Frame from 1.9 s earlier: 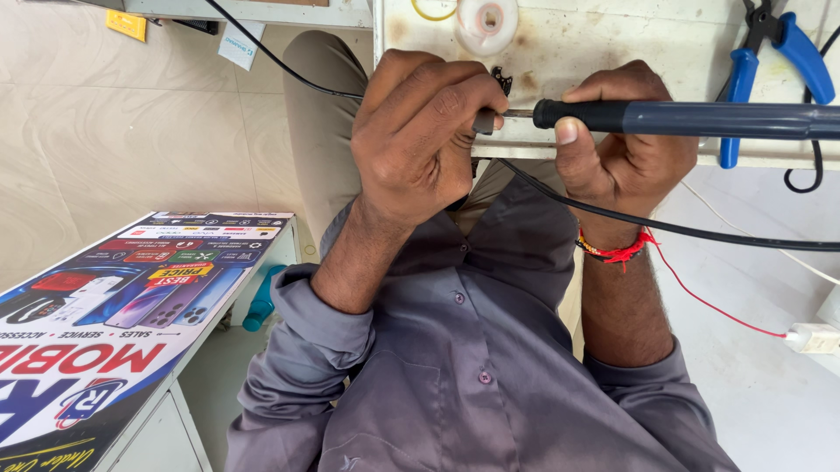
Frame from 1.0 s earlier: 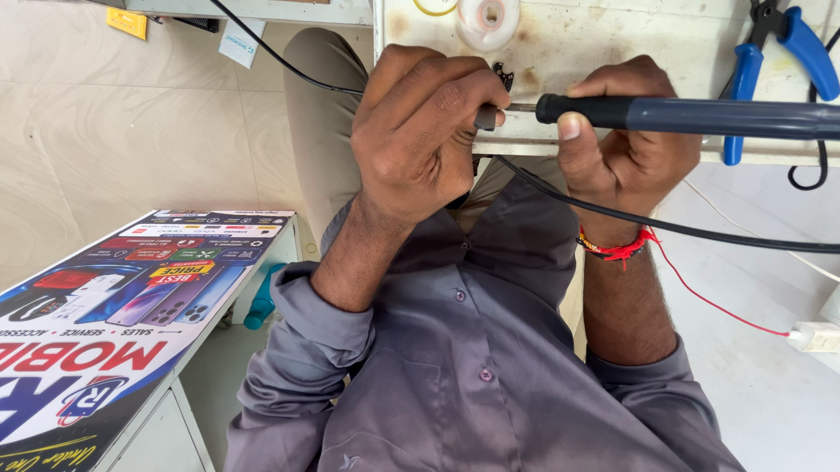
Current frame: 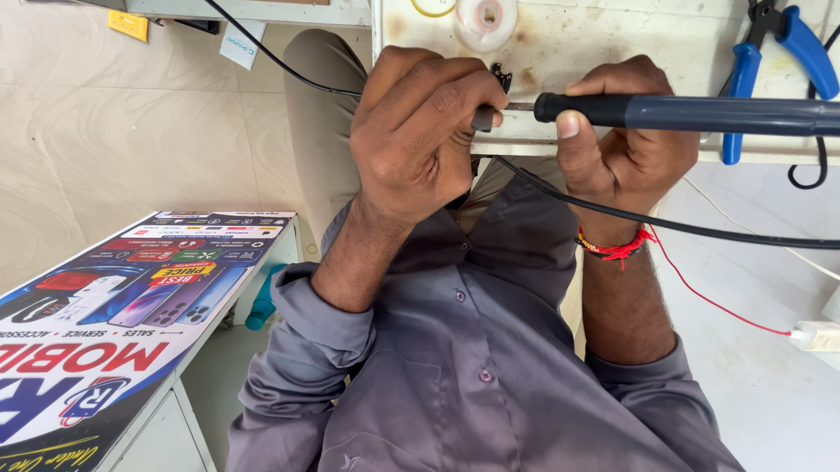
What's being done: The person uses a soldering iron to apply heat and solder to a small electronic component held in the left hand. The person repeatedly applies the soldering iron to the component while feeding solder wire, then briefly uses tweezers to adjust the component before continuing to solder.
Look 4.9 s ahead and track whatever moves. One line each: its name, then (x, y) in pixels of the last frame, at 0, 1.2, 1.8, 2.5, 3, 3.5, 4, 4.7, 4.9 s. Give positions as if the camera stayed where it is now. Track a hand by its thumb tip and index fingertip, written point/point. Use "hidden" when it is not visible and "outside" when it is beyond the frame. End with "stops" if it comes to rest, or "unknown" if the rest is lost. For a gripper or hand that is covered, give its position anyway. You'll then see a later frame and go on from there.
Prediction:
left hand: (483, 88)/(497, 93) (487, 85)/(498, 89) (484, 86)/(497, 86) (486, 89)/(498, 89) (481, 89)/(497, 90) (479, 88)/(498, 91) (483, 88)/(497, 93) (478, 88)/(496, 90) (465, 91)/(496, 88)

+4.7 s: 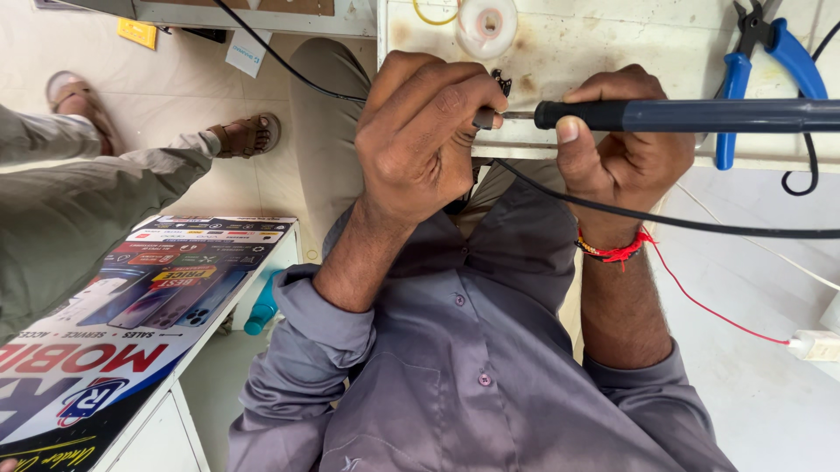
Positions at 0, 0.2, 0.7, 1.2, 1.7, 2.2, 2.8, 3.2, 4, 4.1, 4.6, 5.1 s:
dark blue soldering iron: (690, 115) (695, 116) (690, 117) (690, 118) (690, 119) (688, 116) (653, 171) (614, 136) (588, 87) stops
small dark gray component: (484, 118) (484, 117) (483, 118) (484, 117) (483, 117) (483, 116) (479, 119) (480, 117) (468, 121) stops
metal tweezers: hidden (773, 3) (773, 3) (773, 3) (773, 3) (773, 3) (773, 3) (773, 3) (773, 3) (773, 3) (773, 3) (712, 92)
blue-handled wire cutters: (760, 54) (760, 54) (760, 54) (760, 54) (760, 54) (760, 54) (760, 54) (760, 54) (760, 54) (760, 54) (809, 41) (795, 38)
left hand: (478, 91)/(495, 92) (465, 94)/(495, 91) (471, 93)/(494, 90) (475, 93)/(493, 92) (470, 93)/(493, 94) (472, 93)/(493, 90) (461, 97)/(491, 91) (464, 97)/(498, 88) (459, 106)/(492, 94) (461, 103)/(490, 97) stops
right hand: (557, 115)/(577, 105) (561, 114)/(579, 103) (557, 115)/(575, 104) (554, 112)/(572, 108) (556, 112)/(575, 105) (556, 113)/(574, 103) (619, 142)/(651, 116) (564, 127)/(599, 64) (755, 128)/(766, 122) (725, 147)/(763, 134) (755, 125)/(782, 122) (723, 144)/(728, 134)

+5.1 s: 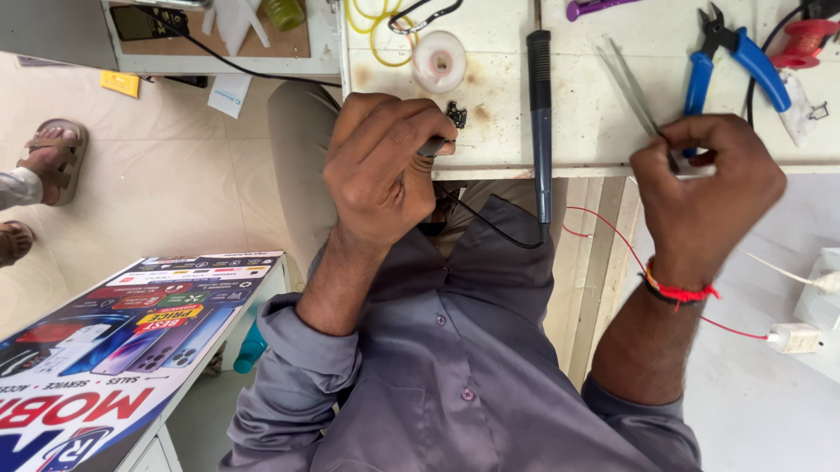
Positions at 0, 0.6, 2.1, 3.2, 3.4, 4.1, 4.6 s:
small dark gray component: (432, 146) (432, 146) (443, 147) (448, 153) stops
metal tweezers: (640, 108) (680, 136) (521, 138) (521, 133) (522, 136) (512, 165) (518, 184)
right hand: (667, 151)/(670, 141) (639, 131)/(646, 115) (492, 137)/(508, 129) (497, 135)/(507, 125) (497, 135)/(508, 128) (489, 149)/(497, 144) (509, 162)/(516, 147)

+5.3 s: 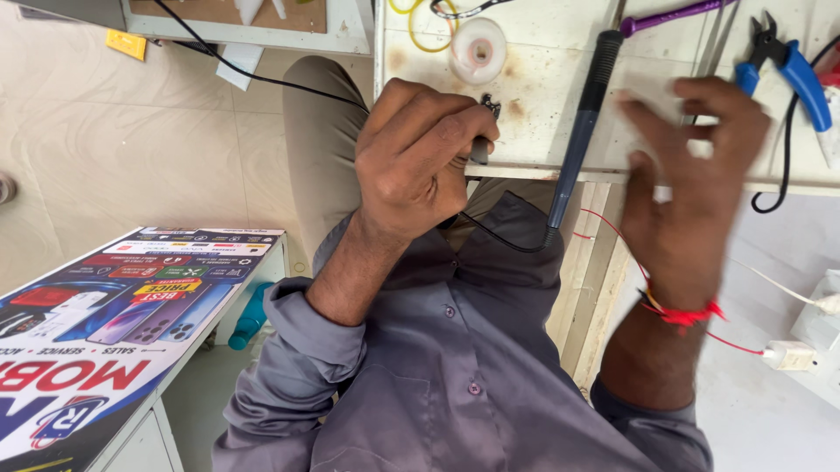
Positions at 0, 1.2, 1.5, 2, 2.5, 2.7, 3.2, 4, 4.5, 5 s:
dark blue soldering iron: (584, 121) (612, 233) (584, 255) (568, 260) (567, 261) (566, 261) stops
right hand: (641, 155)/(621, 107) (545, 184)/(572, 171) (516, 194)/(550, 195) (501, 195)/(535, 196) stops

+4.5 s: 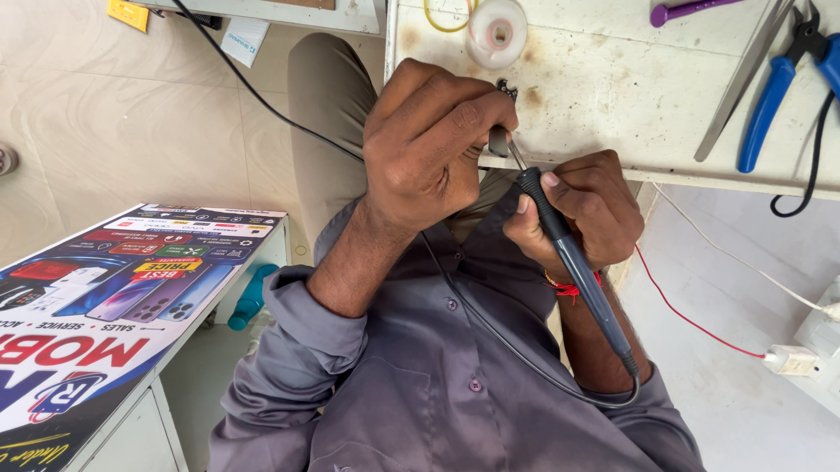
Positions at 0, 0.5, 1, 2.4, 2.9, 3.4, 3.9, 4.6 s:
dark blue soldering iron: (574, 260) (575, 258) (580, 256) (583, 257) (586, 255) (589, 252) (579, 252) (616, 246)
right hand: (515, 188)/(548, 192) (515, 188)/(550, 193) (519, 186)/(553, 187) (521, 187)/(555, 188) (524, 187)/(557, 188) (524, 186)/(556, 183) (557, 208)/(590, 205) (544, 170)/(571, 176)

